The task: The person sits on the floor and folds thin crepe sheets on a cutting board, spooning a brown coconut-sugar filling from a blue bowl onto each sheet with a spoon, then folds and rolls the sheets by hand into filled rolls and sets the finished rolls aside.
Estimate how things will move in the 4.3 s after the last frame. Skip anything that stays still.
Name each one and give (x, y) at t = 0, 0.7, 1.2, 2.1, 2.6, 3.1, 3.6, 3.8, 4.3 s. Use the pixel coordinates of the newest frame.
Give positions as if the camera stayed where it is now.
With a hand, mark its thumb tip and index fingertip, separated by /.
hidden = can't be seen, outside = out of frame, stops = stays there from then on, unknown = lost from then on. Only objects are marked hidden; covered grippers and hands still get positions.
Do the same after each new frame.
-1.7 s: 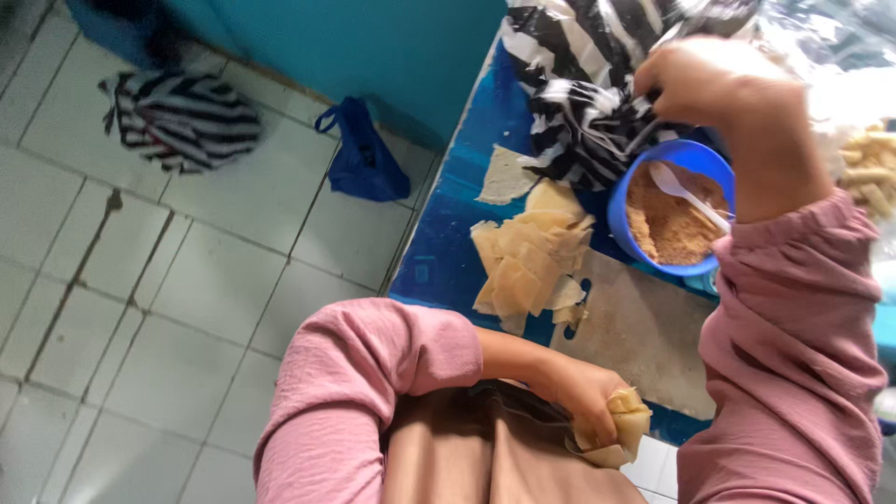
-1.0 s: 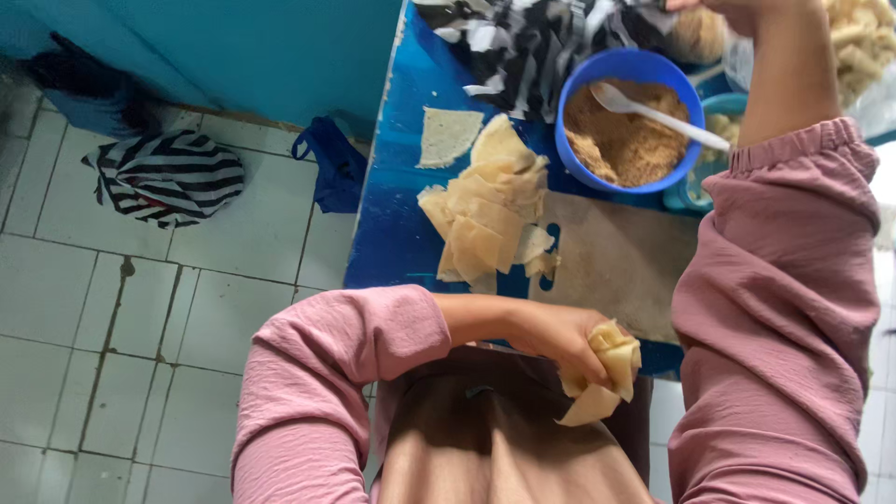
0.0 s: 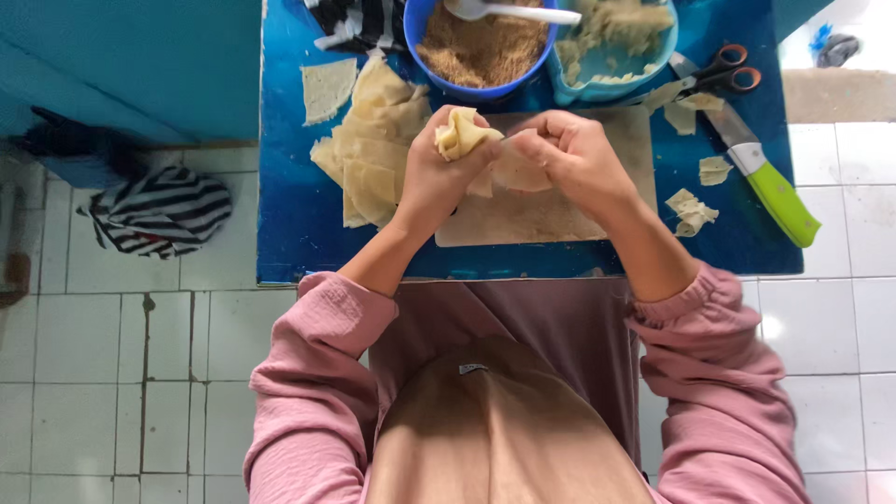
stack of thin crepe sheets: (465, 137) (464, 138) (466, 142) (402, 118) (405, 124) (458, 148) (420, 186) (434, 193) (461, 172)
thin crepe sheet: (518, 168) (520, 158) (523, 160) (506, 157) (503, 155) (501, 154) (500, 153) stops
left hand: (496, 148)/(482, 131) (423, 98)/(484, 100) (469, 130)/(483, 119) (420, 122)/(411, 97) (427, 123)/(415, 97) (478, 159)/(469, 134) (446, 188)/(430, 174) (464, 194)/(449, 176) (482, 181)/(466, 164)
right hand: (525, 144)/(518, 142) (507, 132)/(514, 120) (521, 116)/(506, 114) (513, 181)/(515, 167) (501, 173)/(508, 165) (527, 130)/(505, 127) (536, 139)/(551, 138) (529, 139)/(540, 144) (517, 171)/(519, 169)

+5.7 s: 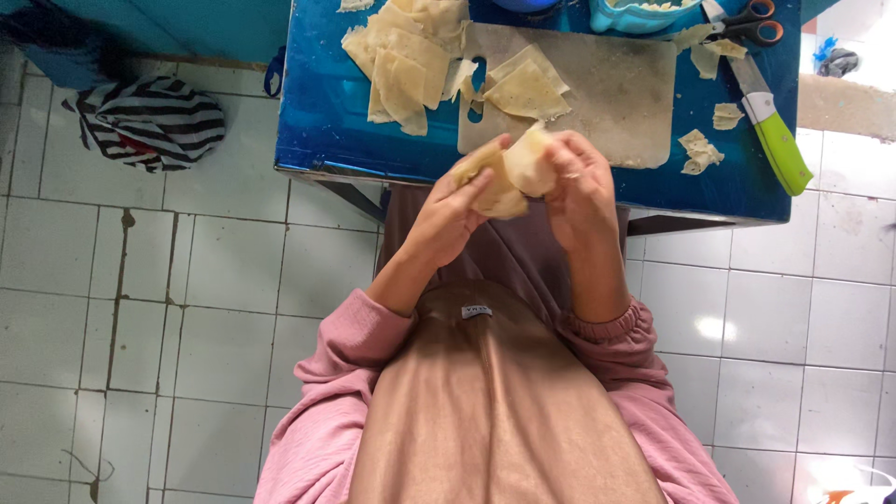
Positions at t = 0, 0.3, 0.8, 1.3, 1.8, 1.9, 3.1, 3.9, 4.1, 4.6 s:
stack of thin crepe sheets: (490, 182) (467, 172) (488, 119) (490, 122) (492, 117) (480, 109) (502, 109) (487, 126) (481, 122) (489, 131)
thin crepe sheet: (529, 158) (531, 145) (534, 123) (533, 108) (526, 76) (523, 65) (533, 27) stops
left hand: (484, 169)/(502, 141) (483, 174)/(491, 154) (509, 124)/(503, 107) (512, 116)/(502, 101) (507, 113)/(493, 97) (496, 101)/(485, 89) (507, 129)/(513, 114) (495, 129)/(501, 114) (497, 134)/(494, 105) (518, 147)/(501, 96)
right hand: (559, 145)/(549, 150) (509, 189)/(515, 182) (554, 115)/(552, 114) (556, 97)/(556, 87) (539, 107)/(543, 102) (534, 107)/(541, 98) (545, 116)/(545, 102) (521, 142)/(529, 124) (524, 141)/(528, 117) (541, 134)/(530, 132)

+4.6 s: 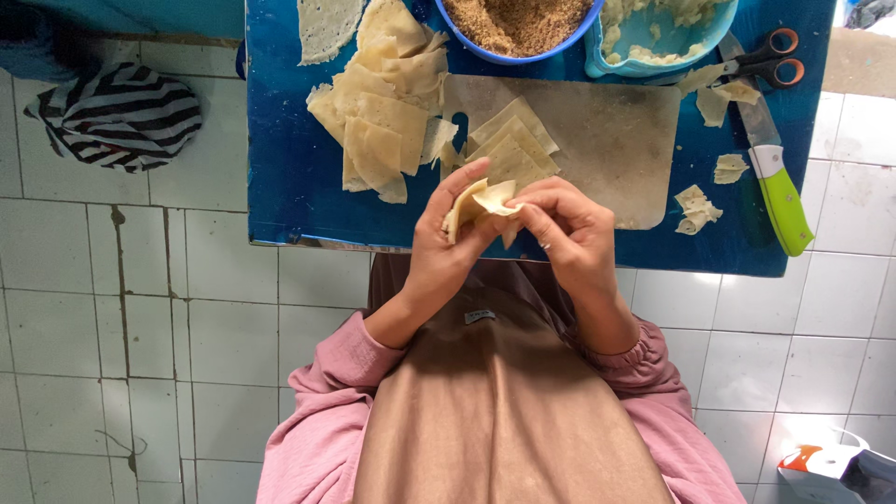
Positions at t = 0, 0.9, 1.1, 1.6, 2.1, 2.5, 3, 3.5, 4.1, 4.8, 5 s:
stack of thin crepe sheets: (473, 204) (443, 194) (442, 191) (438, 219) (475, 200) (445, 191) (483, 235) (481, 248) (484, 224) stops
pale torn crepe sheet: (501, 199) (635, 161) (617, 156) (617, 156) (617, 156) (618, 151) (552, 214) (544, 219) (644, 191) stops
thin crepe sheet: hidden (476, 207) (485, 208) (531, 212) (506, 196) (499, 182) stops
left hand: (504, 222)/(485, 165) (459, 195)/(457, 157) (455, 197)/(460, 156) (468, 222)/(475, 190) (495, 192)/(482, 180) (483, 185)/(448, 156) (510, 223)/(535, 207) (498, 224)/(524, 213) (448, 209)/(517, 175) (470, 217)/(503, 167) (464, 208)/(502, 166)
right hand: (527, 211)/(516, 207) (639, 169)/(653, 156) (608, 187)/(626, 158) (552, 221)/(559, 206) (523, 190)/(530, 176) (575, 181)/(592, 170) (525, 266)/(529, 258) (582, 222)/(585, 215) (494, 259)/(505, 232) (495, 260)/(497, 239) (489, 260)/(487, 245)

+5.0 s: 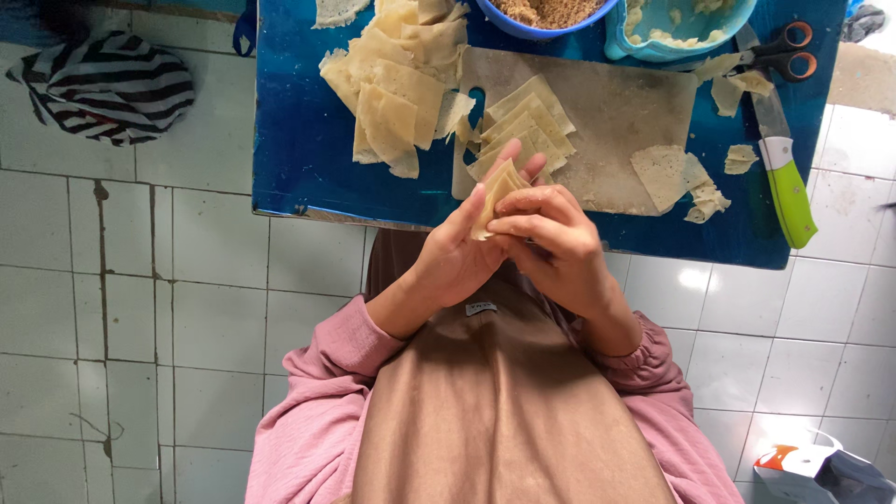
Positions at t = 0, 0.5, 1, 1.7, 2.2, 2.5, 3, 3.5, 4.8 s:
stack of thin crepe sheets: (498, 196) (487, 207) (475, 192) (482, 186) (465, 196) (469, 216) (466, 209) hidden hidden
thin crepe sheet: hidden hidden (514, 192) (522, 168) stops
thin crepe sheet: hidden hidden hidden hidden (545, 191) (507, 229) (507, 201) (515, 198) (515, 198)
left hand: (477, 184)/(516, 146) (488, 213)/(508, 191) (496, 194)/(489, 177) (450, 174)/(505, 140) (470, 199)/(485, 168) (493, 222)/(496, 199) (467, 202)/(470, 181) (408, 147)/(420, 73) (498, 184)/(494, 174)
right hand: (499, 239)/(499, 223) (522, 233)/(527, 220) (536, 189)/(543, 185) (477, 230)/(484, 211) (540, 213)/(546, 208) (536, 219)/(534, 202) (525, 193)/(534, 187) (670, 92)/(700, 42) (561, 210)/(512, 161)

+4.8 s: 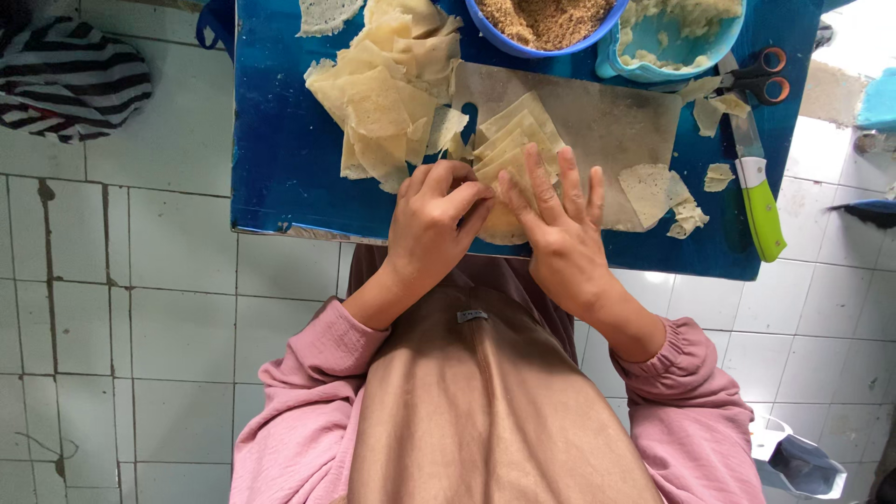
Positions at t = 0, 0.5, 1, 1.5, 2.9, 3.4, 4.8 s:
left hand: (490, 203)/(486, 194) (490, 202)/(481, 187) (491, 201)/(499, 161) stops
right hand: (548, 226)/(502, 178) (550, 220)/(503, 192) (556, 184)/(517, 150) (640, 113)/(658, 68) (582, 174)/(535, 149) (569, 156)/(548, 123) (576, 131)/(559, 88)

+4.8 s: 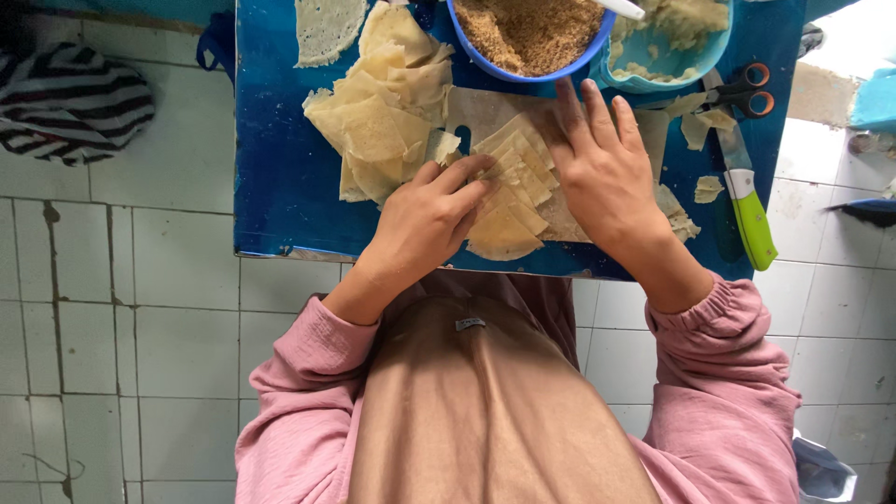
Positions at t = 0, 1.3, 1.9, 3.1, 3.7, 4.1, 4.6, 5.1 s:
white plastic spoon: (620, 6) (620, 6) (620, 6) (699, 56) (646, 234) (655, 216) (563, 19) (563, 19)
thin crepe sheet: (503, 232) (503, 232) (503, 232) (503, 232) (503, 232) (503, 232) (616, 193) (611, 195)
left hand: (476, 208)/(493, 185) (475, 217)/(485, 188) (508, 124)/(499, 115) (552, 149)/(536, 153) (569, 167)/(563, 158) (574, 173)/(580, 150) (578, 177)/(593, 135) (588, 191)/(597, 177)
right hand: (567, 149)/(549, 108) (703, 221)/(704, 215) (638, 153)/(665, 111) (728, 39)/(696, 42) (640, 234)/(639, 226) (645, 220)/(658, 214) (646, 119)/(651, 116) (619, 201)/(623, 196)

